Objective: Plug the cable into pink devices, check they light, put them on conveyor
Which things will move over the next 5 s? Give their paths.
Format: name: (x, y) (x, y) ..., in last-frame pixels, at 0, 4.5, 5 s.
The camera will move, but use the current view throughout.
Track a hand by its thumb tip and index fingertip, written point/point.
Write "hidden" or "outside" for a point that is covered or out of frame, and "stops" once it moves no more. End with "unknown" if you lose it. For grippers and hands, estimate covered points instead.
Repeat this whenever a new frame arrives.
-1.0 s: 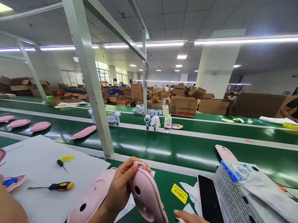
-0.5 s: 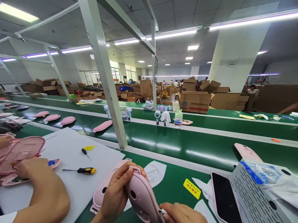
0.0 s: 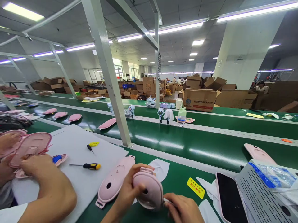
white charging cable: hidden (170, 182) (186, 176)

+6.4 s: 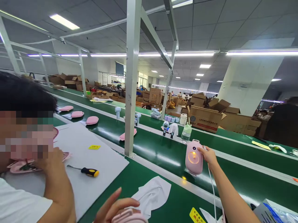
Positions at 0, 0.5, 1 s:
pink oval device: (194, 157) (193, 158) (190, 161)
white charging cable: (212, 186) (211, 180) (160, 196)
right hand: (199, 145)/(198, 146) (199, 145)/(198, 147) (160, 189)/(161, 197)

